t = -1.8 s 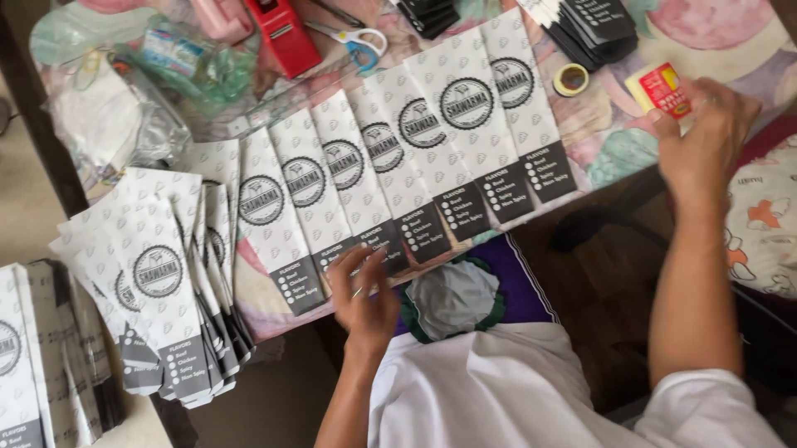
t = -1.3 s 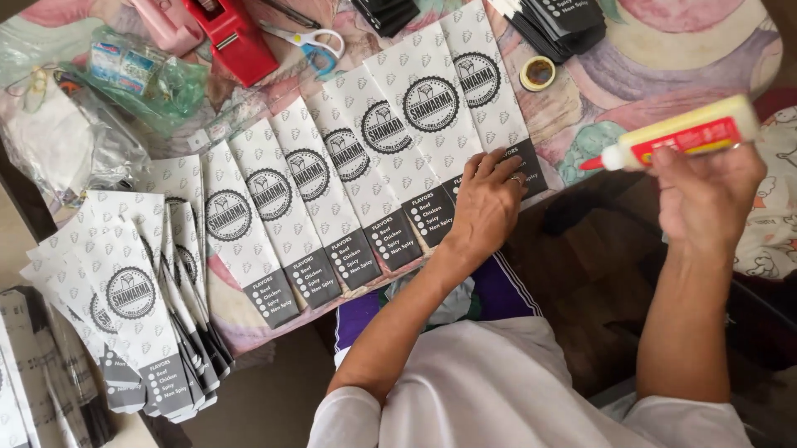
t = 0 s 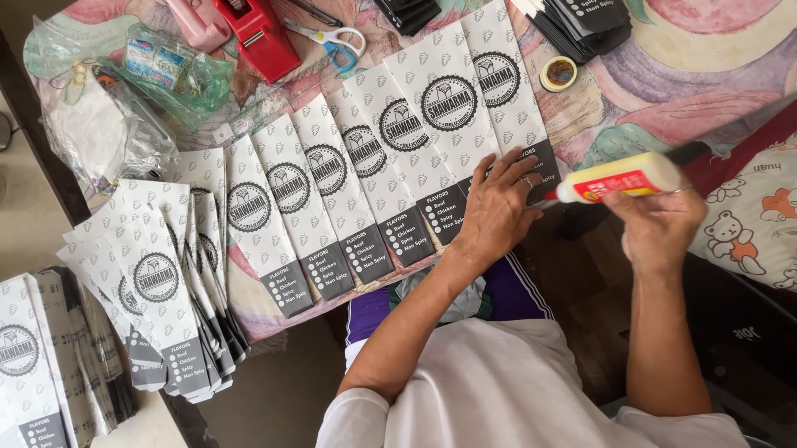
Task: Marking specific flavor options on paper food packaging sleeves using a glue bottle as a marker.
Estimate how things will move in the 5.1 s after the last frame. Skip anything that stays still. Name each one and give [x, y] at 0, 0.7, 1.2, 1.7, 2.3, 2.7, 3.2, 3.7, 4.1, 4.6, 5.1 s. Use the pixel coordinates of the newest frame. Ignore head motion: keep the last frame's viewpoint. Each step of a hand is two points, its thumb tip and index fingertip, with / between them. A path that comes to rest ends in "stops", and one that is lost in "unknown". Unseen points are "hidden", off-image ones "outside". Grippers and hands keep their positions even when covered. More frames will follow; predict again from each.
white glue bottle with red nozzle: [618, 180] [610, 185] [603, 186] [636, 188] [537, 213] [594, 201] [576, 202] [570, 201] [573, 204] [494, 224] [528, 218]
left hand: [537, 213]/[537, 178] [527, 187]/[537, 180] [518, 191]/[535, 178] [499, 190]/[499, 189] [496, 240]/[490, 204] [495, 219]/[491, 206] [465, 217]/[490, 205] [467, 216]/[489, 203] [451, 224]/[448, 224] [455, 258]/[447, 231] [451, 238]/[449, 228]
right hand: [606, 190]/[637, 164] [599, 195]/[627, 177] [595, 196]/[621, 175] [629, 195]/[653, 176] [533, 224]/[551, 205] [582, 209]/[606, 190] [566, 210]/[591, 191] [563, 210]/[584, 190] [567, 215]/[588, 192] [491, 238]/[506, 216] [520, 228]/[537, 208]

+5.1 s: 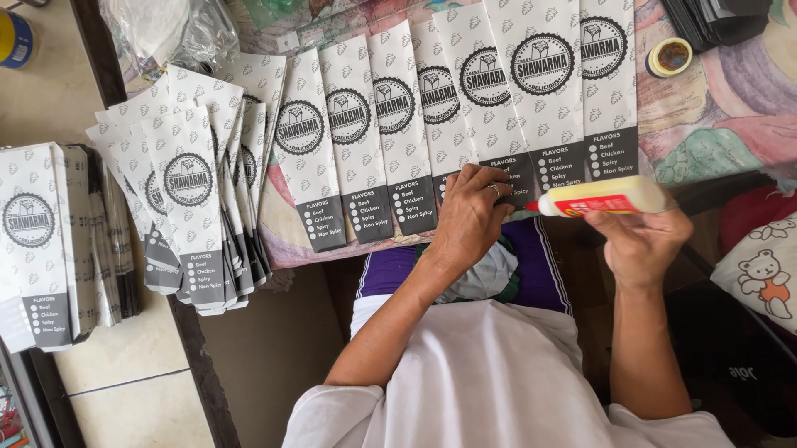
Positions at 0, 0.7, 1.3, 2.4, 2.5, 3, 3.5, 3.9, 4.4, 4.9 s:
white glue bottle with red nozzle: [600, 199] [622, 199] [510, 208] [563, 202] [561, 205] [468, 213] [502, 206] [500, 207] [458, 214] [505, 201]
left hand: [508, 204]/[510, 192] [477, 192]/[495, 188] [460, 239]/[461, 205] [433, 213]/[459, 194] [432, 207]/[444, 190] [416, 247]/[413, 219] [422, 237]/[413, 215] [415, 231]/[415, 216] [406, 227]/[417, 219] [369, 219]/[377, 214]
right hand: [588, 208]/[613, 190] [610, 208]/[634, 195] [507, 223]/[524, 204] [554, 211]/[572, 195] [554, 214]/[574, 193] [464, 227]/[479, 207] [495, 217]/[511, 196] [492, 218]/[509, 197] [454, 230]/[470, 207] [499, 214]/[519, 188]

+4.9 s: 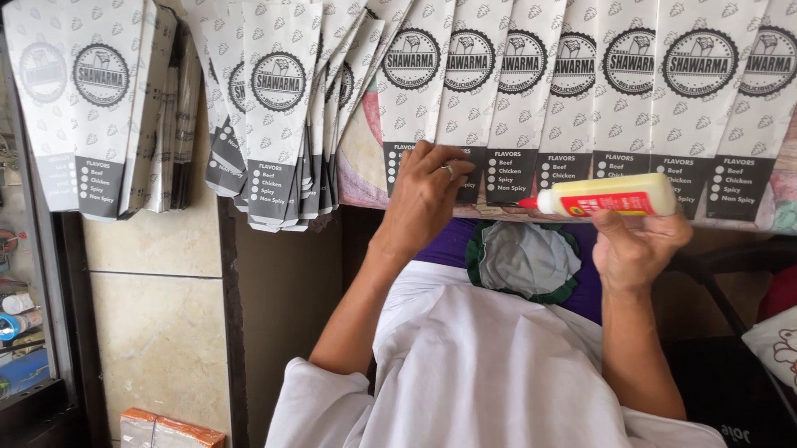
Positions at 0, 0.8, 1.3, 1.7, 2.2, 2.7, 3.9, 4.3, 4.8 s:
white glue bottle with red nozzle: [604, 198] [535, 188] [501, 191] [556, 189] [470, 178] [485, 176] [650, 162] outside outside
left hand: [462, 177]/[473, 174] [452, 204]/[451, 182] [432, 189]/[453, 180] [428, 181]/[445, 171] [392, 205]/[400, 177] [398, 204]/[400, 176] [379, 191]/[408, 175] [575, 189]/[593, 176] [744, 217]/[763, 200]
right hand: [591, 210]/[625, 188] [525, 200]/[546, 179] [492, 203]/[509, 192] [546, 198]/[566, 181] [462, 196]/[478, 171] [475, 193]/[492, 168] [668, 175]/[665, 149] outside [781, 221]/outside

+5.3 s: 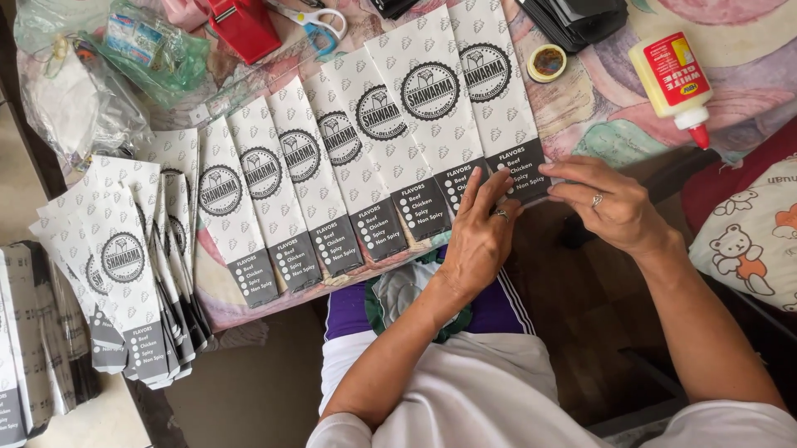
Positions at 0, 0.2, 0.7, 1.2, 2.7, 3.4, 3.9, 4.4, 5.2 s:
left hand: [516, 204]/[512, 207] [504, 202]/[510, 206] [505, 195]/[503, 189] [530, 186]/[507, 180] [509, 200]/[512, 185] [454, 226]/[454, 211] [458, 226]/[468, 222] [468, 217]/[469, 225] [469, 207]/[469, 208]
right hand: [552, 193]/[550, 191] [551, 182]/[549, 185] [533, 172]/[547, 169] [529, 176]/[542, 178] [532, 178]/[547, 170] [482, 221]/[475, 203] [497, 214]/[493, 212] [486, 208]/[493, 212] [489, 208]/[500, 211]

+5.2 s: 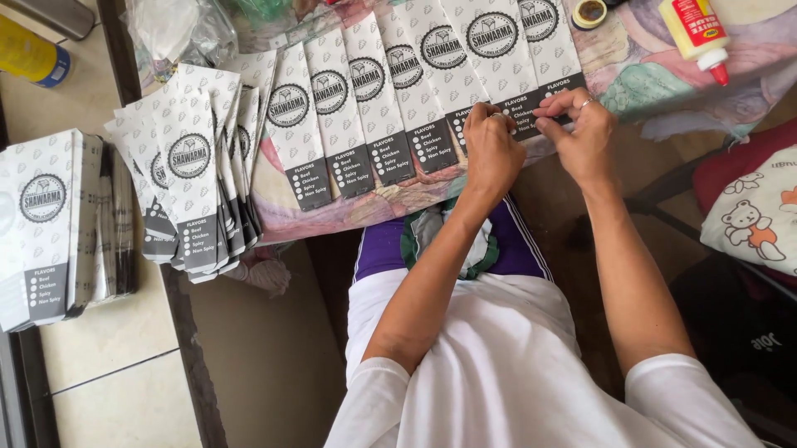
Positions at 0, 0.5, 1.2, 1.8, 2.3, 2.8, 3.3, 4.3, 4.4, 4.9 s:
left hand: [511, 134]/[512, 133] [518, 137]/[512, 133] [472, 150]/[474, 133] [477, 154]/[471, 154] [473, 149]/[467, 146] [480, 145]/[471, 144] [480, 148]/[471, 145] [433, 170]/[429, 167] stops
right hand: [537, 116]/[549, 114] [545, 115]/[550, 113] [506, 134]/[503, 120] [495, 142]/[496, 142] [491, 137]/[502, 132] [490, 132]/[496, 124] [486, 138]/[497, 124] [454, 157]/[451, 156] [455, 156]/[453, 156] [451, 151]/[463, 151]

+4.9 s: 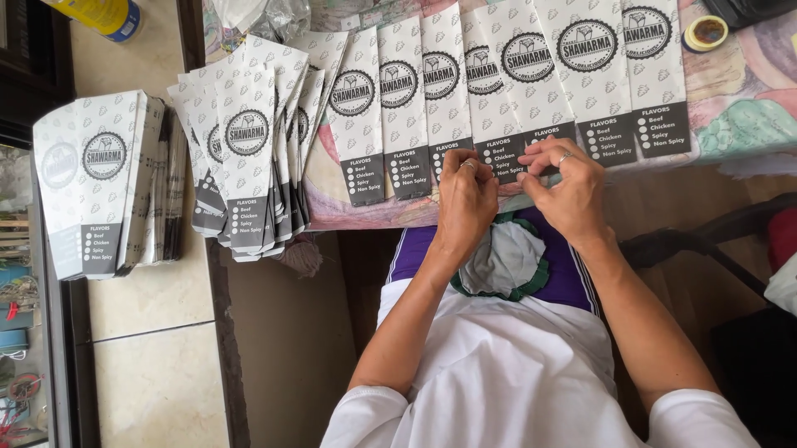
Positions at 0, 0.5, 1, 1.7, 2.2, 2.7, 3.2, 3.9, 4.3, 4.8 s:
left hand: [493, 182]/[487, 183] [499, 178]/[490, 179] [492, 178]/[487, 177] [446, 190]/[445, 180] [446, 184]/[441, 188] [441, 186]/[436, 180] [448, 180]/[438, 176] [451, 175]/[438, 166] [406, 188]/[401, 175] [403, 200]/[399, 198]
right hand: [517, 172]/[532, 174] [522, 172]/[527, 165] [511, 167]/[524, 160] [459, 185]/[457, 174] [463, 175]/[469, 178] [459, 177]/[464, 162] [464, 171]/[464, 161] [463, 176]/[460, 162] [434, 184]/[424, 174] [424, 191]/[426, 190]

